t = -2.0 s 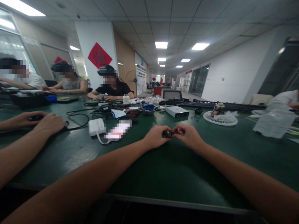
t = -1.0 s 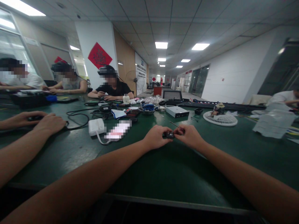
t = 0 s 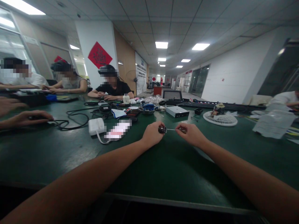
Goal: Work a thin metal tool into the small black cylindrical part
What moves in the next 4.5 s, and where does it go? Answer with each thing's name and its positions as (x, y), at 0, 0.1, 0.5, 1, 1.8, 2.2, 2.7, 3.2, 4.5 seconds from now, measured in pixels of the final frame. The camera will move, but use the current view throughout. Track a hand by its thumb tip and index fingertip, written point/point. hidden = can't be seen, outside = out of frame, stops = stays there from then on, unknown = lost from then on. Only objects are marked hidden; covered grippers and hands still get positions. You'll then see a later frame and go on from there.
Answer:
small black cylindrical part: (162, 129) (162, 129) (163, 131) (163, 132) (164, 132) (167, 134) (167, 135) (168, 136) (168, 137)
thin metal screwdriver: (177, 129) (177, 129) (177, 132) (177, 132) (177, 126) (182, 122) (179, 125) (179, 126) (173, 133)
small metal ring cap: (165, 130) (165, 130) (167, 131) (175, 136) (174, 133) (174, 132) (172, 135) hidden hidden
left hand: (163, 133)/(165, 128) (164, 133)/(165, 129) (164, 134)/(167, 129) (164, 135)/(167, 130) (164, 135)/(167, 130) (168, 138)/(170, 132) (170, 140)/(173, 134) (170, 140)/(174, 135) (170, 142)/(176, 137)
right hand: (177, 131)/(176, 131) (177, 131)/(177, 132) (177, 132)/(178, 134) (177, 134)/(177, 135) (180, 135)/(176, 135) (176, 132)/(180, 132) (174, 134)/(178, 134) (173, 137)/(180, 135) (175, 136)/(179, 137)

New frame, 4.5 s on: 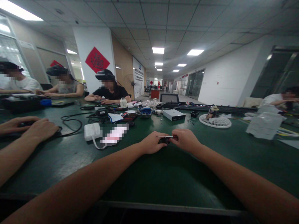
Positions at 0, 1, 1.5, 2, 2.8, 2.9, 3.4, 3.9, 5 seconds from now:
small black cylindrical part: (164, 141) (159, 134) (161, 134) (159, 134) (164, 139) (164, 139) (165, 139) (156, 132) (162, 136)
thin metal screwdriver: (170, 137) (172, 136) (174, 135) (174, 134) (177, 127) (177, 127) (175, 129) (174, 133) (175, 136)
small metal ring cap: hidden (162, 136) (164, 135) (171, 144) (169, 138) (169, 138) (163, 135) (159, 132) (165, 138)
left hand: (167, 146)/(172, 141) (160, 138)/(162, 133) (161, 138)/(164, 133) (159, 137)/(162, 132) (167, 144)/(170, 137) (167, 145)/(170, 137) (167, 144)/(171, 139) (158, 136)/(158, 131) (162, 140)/(166, 135)
right hand: (171, 139)/(175, 141) (173, 136)/(170, 137) (174, 136)/(171, 137) (173, 136)/(179, 139) (171, 138)/(175, 137) (171, 138)/(177, 137) (169, 140)/(176, 138) (174, 136)/(174, 134) (173, 138)/(175, 139)

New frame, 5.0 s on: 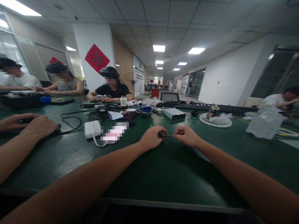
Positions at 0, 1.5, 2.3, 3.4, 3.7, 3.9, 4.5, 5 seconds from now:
small black cylindrical part: (162, 134) (164, 137) (158, 131) (159, 133) (164, 137) (165, 137) (166, 139) (167, 140)
thin metal screwdriver: (175, 135) (176, 127) (172, 132) (172, 132) (176, 127) (176, 128) (173, 130) (174, 132)
small metal ring cap: (165, 136) (169, 138) (161, 132) (167, 142) (169, 137) (169, 138) hidden hidden
left hand: (163, 138)/(166, 133) (167, 142)/(171, 137) (159, 136)/(160, 130) (160, 136)/(162, 132) (167, 143)/(170, 137) (167, 144)/(170, 137) (167, 143)/(174, 137) (168, 144)/(175, 136)
right hand: (174, 137)/(175, 138) (170, 139)/(176, 136) (173, 134)/(171, 134) (168, 143)/(172, 142) (171, 137)/(179, 135) (171, 137)/(177, 136) (171, 138)/(178, 138) (171, 140)/(178, 140)

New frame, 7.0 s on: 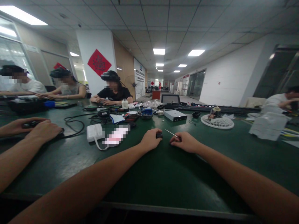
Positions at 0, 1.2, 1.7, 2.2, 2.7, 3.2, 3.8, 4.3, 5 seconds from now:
small black cylindrical part: (159, 135) (163, 137) (162, 137) (165, 139) (166, 140) (160, 136) (164, 139) (159, 135) (165, 141)
thin metal screwdriver: (174, 135) (177, 132) (177, 131) (177, 129) (174, 131) (174, 136) (175, 139) (173, 137) (178, 131)
small metal ring cap: (171, 144) (173, 142) (172, 140) (171, 139) (167, 138) (163, 137) (170, 147) (169, 150) (170, 141)
left hand: (161, 139)/(163, 133) (164, 142)/(167, 135) (164, 141)/(165, 136) (169, 145)/(171, 138) (167, 145)/(170, 139) (159, 140)/(161, 135) (163, 141)/(167, 137) (159, 138)/(161, 135) (168, 145)/(170, 140)
right hand: (173, 144)/(175, 145) (176, 141)/(178, 141) (174, 141)/(182, 140) (174, 139)/(181, 138) (171, 140)/(177, 141) (174, 137)/(173, 138) (175, 141)/(175, 143) (170, 151)/(172, 147) (173, 141)/(181, 139)

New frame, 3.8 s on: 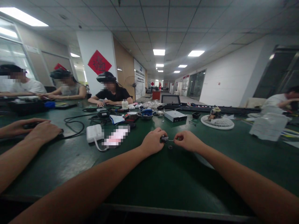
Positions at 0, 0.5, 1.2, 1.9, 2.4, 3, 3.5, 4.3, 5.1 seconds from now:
thin metal screwdriver: (175, 140) (173, 138) (178, 131) (176, 133) (176, 134) stops
left hand: (163, 141)/(167, 138) (159, 139)/(161, 135) (168, 146)/(170, 140) (168, 147)/(171, 141) (169, 146)/(171, 140) (168, 148)/(171, 140) (169, 149)/(173, 142) (169, 150)/(173, 143) (166, 145)/(170, 140)
right hand: (175, 141)/(175, 143) (170, 152)/(172, 148) (173, 142)/(181, 139) (172, 142)/(179, 142) (171, 144)/(179, 142) (173, 142)/(180, 143) (173, 142)/(180, 142) (173, 144)/(180, 143) (169, 142)/(176, 142)

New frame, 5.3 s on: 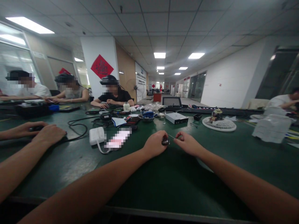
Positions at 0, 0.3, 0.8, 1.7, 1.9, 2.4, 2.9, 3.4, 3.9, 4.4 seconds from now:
small metal ring cap: (168, 142) (166, 141) (171, 149) (171, 140) (169, 139) (170, 142) (170, 146) (164, 139) (167, 141) (168, 142)
left hand: (166, 144)/(167, 139) (163, 143)/(165, 138) (165, 143)/(169, 139) (169, 144)/(171, 137) (169, 144)/(171, 138) (171, 147)/(175, 139) (171, 152)/(174, 144) (164, 143)/(165, 137) (166, 145)/(169, 139) (167, 146)/(169, 140)
right hand: (174, 140)/(176, 139) (178, 143)/(177, 142) (177, 142)/(176, 142) (174, 143)/(173, 141) (174, 140)/(172, 138) (172, 143)/(175, 141) (171, 147)/(174, 142) (177, 141)/(174, 141) stops

